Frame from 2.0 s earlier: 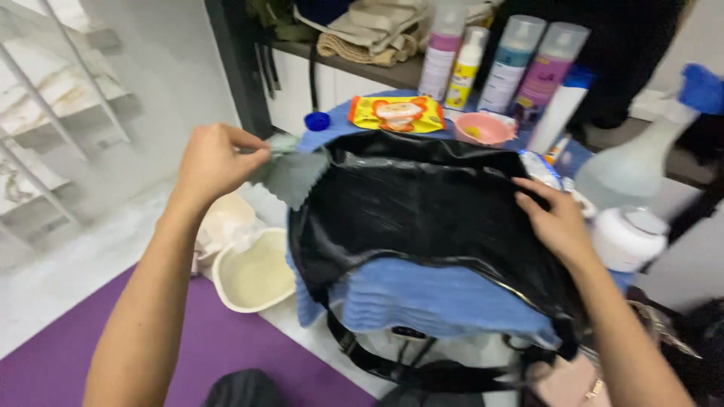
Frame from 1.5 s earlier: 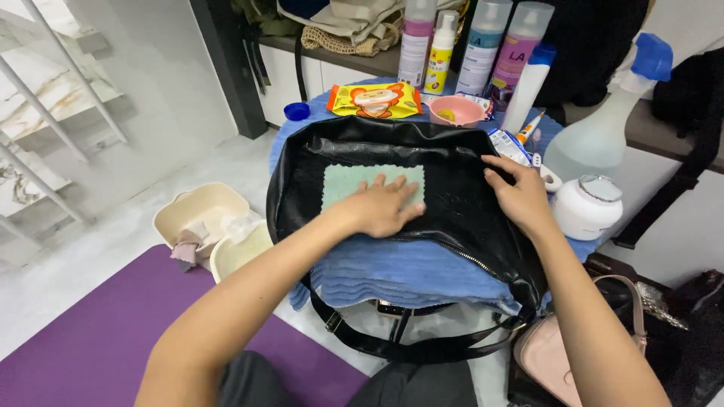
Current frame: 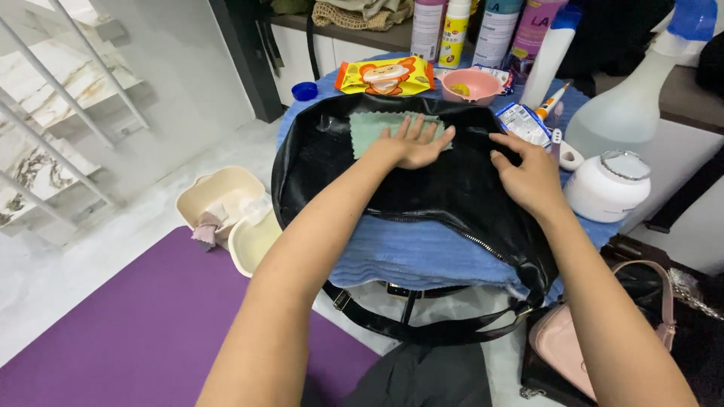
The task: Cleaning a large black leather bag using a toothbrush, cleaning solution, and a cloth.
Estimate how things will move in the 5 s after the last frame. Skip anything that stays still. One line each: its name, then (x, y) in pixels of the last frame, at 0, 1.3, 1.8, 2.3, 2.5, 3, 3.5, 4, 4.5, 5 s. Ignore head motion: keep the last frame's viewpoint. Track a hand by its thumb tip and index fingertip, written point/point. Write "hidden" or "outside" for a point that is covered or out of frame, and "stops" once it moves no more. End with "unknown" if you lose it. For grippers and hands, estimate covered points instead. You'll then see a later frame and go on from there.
green cleaning cloth: (394, 132) (440, 137) (467, 168) (426, 155) (450, 148) (458, 236) (466, 239) (384, 193) (387, 175) (380, 126)
large black leather bag: (407, 170) (409, 172) (408, 159) (408, 162) (405, 162) (409, 159) (408, 164) (412, 161) (405, 155) (410, 160)
left hand: (452, 129)/(432, 125) (499, 125)/(480, 132) (528, 172)/(518, 176) (478, 161)/(467, 158) (515, 154)/(499, 148) (508, 268)/(514, 256) (508, 284)/(520, 256) (440, 223)/(426, 192) (441, 182)/(428, 172) (434, 127)/(416, 122)
right hand: (498, 153)/(493, 135) (516, 154)/(502, 124) (550, 105)/(512, 117) (535, 110)/(502, 122) (548, 105)/(506, 117) (551, 106)/(506, 119) (536, 113)/(505, 126) (522, 115)/(503, 121) (504, 123)/(500, 138) (499, 128)/(497, 140)

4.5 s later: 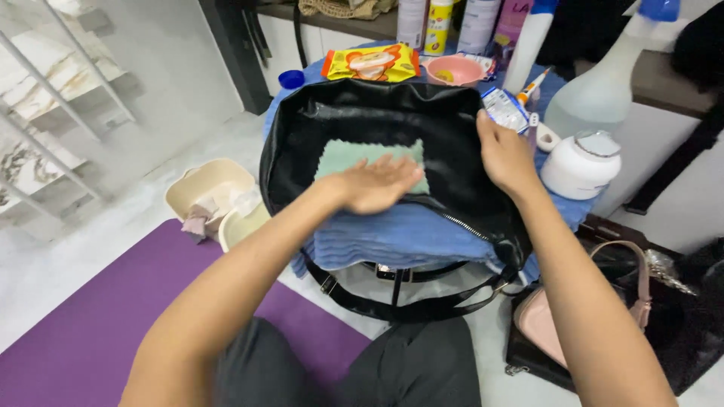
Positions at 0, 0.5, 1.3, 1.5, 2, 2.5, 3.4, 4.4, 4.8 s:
green cleaning cloth: (370, 164) (365, 118) (315, 146) (303, 161) (310, 119) (288, 167) (253, 173) (354, 138) (343, 169)
left hand: (420, 168)/(411, 161) (416, 118)/(401, 114) (344, 144)/(336, 141) (337, 167)/(332, 157) (355, 115)/(330, 115) (289, 177)/(299, 157) (256, 191)/(265, 181) (394, 138)/(387, 132) (386, 159)/(379, 157)
right hand: (481, 112)/(479, 128) (476, 117)/(476, 130) (473, 118)/(477, 133) (470, 122)/(476, 130) (468, 123)/(477, 127) (462, 125)/(476, 129) (466, 129)/(480, 127) (473, 125)/(480, 127) (471, 123)/(472, 127)

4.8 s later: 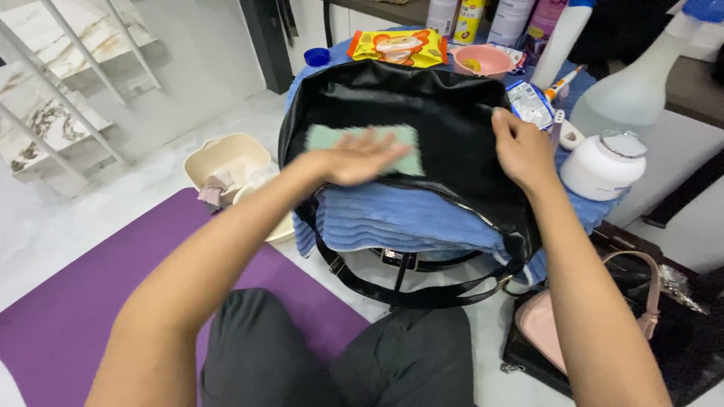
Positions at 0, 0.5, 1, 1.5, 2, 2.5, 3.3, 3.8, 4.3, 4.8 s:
green cleaning cloth: (362, 147) (440, 162) (376, 113) (398, 156) (383, 111) (453, 123) (428, 134) (416, 106) (340, 106) (323, 141)
left hand: (407, 140)/(399, 140) (483, 165)/(475, 158) (383, 81)/(401, 83) (436, 151)/(436, 157) (443, 95)/(407, 94) (517, 122)/(502, 120) (471, 139)/(464, 137) (451, 101)/(443, 104) (366, 101)/(359, 103) (337, 153)/(352, 138)
right hand: (495, 114)/(494, 119) (503, 108)/(500, 118) (502, 105)/(495, 119) (493, 120)/(500, 112) (493, 116)/(494, 116) (520, 95)/(500, 112) (508, 98)/(495, 115) (501, 101)/(493, 119) (501, 103)/(496, 123) (499, 107)/(494, 125)

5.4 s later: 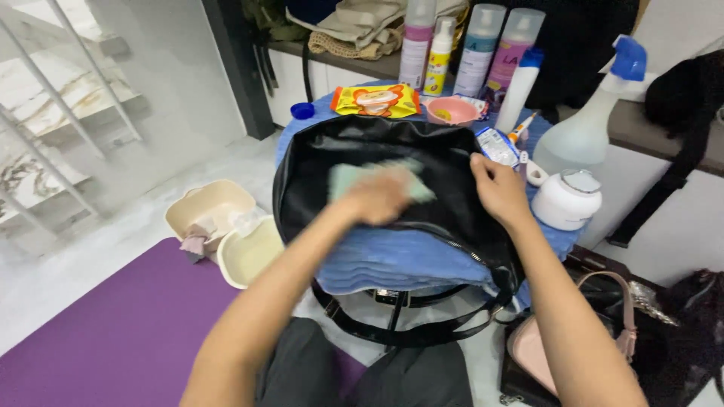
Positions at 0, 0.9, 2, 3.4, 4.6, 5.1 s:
green cleaning cloth: (378, 182) (429, 216) (402, 237) hidden hidden hidden
large black leather bag: (393, 181) (394, 178) (406, 180) (283, 190) (400, 196) (401, 182)
left hand: (402, 199)/(405, 189) (442, 231)/(465, 231) (392, 242)/(399, 243) (189, 97)/(196, 74) (348, 148)/(342, 145) (343, 126)/(341, 109)
right hand: (475, 158)/(474, 164) (481, 163)/(478, 154) (492, 154)/(493, 123) (422, 194)/(399, 177) (412, 172)/(419, 162) (461, 142)/(469, 128)

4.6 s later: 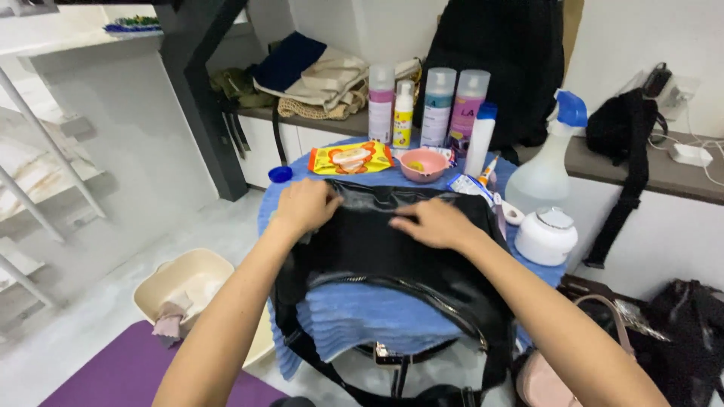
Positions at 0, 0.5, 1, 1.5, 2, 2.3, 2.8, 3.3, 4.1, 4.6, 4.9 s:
green cleaning cloth: hidden hidden (349, 181) (447, 263) (460, 245) (418, 238) (439, 282) (389, 195) (273, 274) (167, 261) (166, 267)
large black leather bag: (390, 243) (389, 229) (388, 233) (386, 230) (385, 232) (386, 230) (386, 229) (386, 231) (389, 231) (400, 227) (402, 215)
left hand: (337, 203)/(330, 201) (328, 183)/(325, 168) (364, 156)/(352, 154) (427, 260)/(444, 259) (450, 257)/(466, 255) (407, 238)/(431, 233) (425, 276)/(452, 277) (404, 208)/(388, 190) (262, 254)/(275, 258) (161, 256)/(179, 247) (165, 276)/(166, 261)
right hand: (399, 221)/(404, 210) (438, 189)/(444, 176) (429, 198)/(425, 186) (431, 199)/(427, 192) (438, 190)/(432, 188) (438, 191)/(431, 188) (438, 190)/(433, 187) (438, 189)/(433, 186) (437, 190)/(432, 186) (442, 189)/(438, 186) (454, 180)/(448, 179)

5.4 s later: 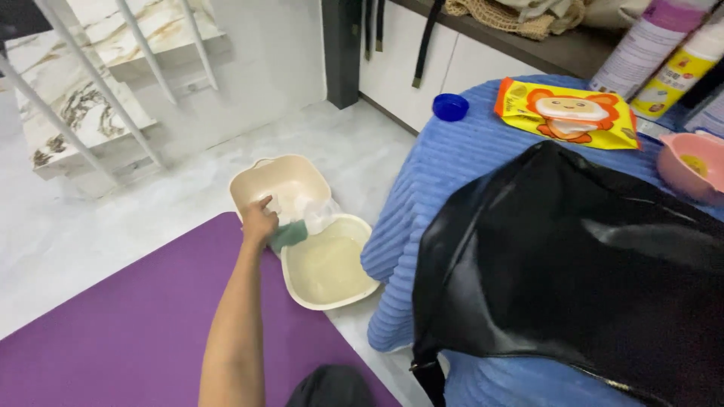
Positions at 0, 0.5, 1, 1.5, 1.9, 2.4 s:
large black leather bag: (588, 271) (505, 275) (544, 310) (563, 289) (571, 290) (562, 280)
left hand: (273, 214)/(271, 196) (396, 188)/(398, 165) (462, 224)/(450, 182) (456, 205)/(456, 175) (458, 201)/(458, 177) (460, 190)/(445, 172)
right hand: (676, 212)/(665, 204) (617, 228)/(602, 221) outside outside outside outside

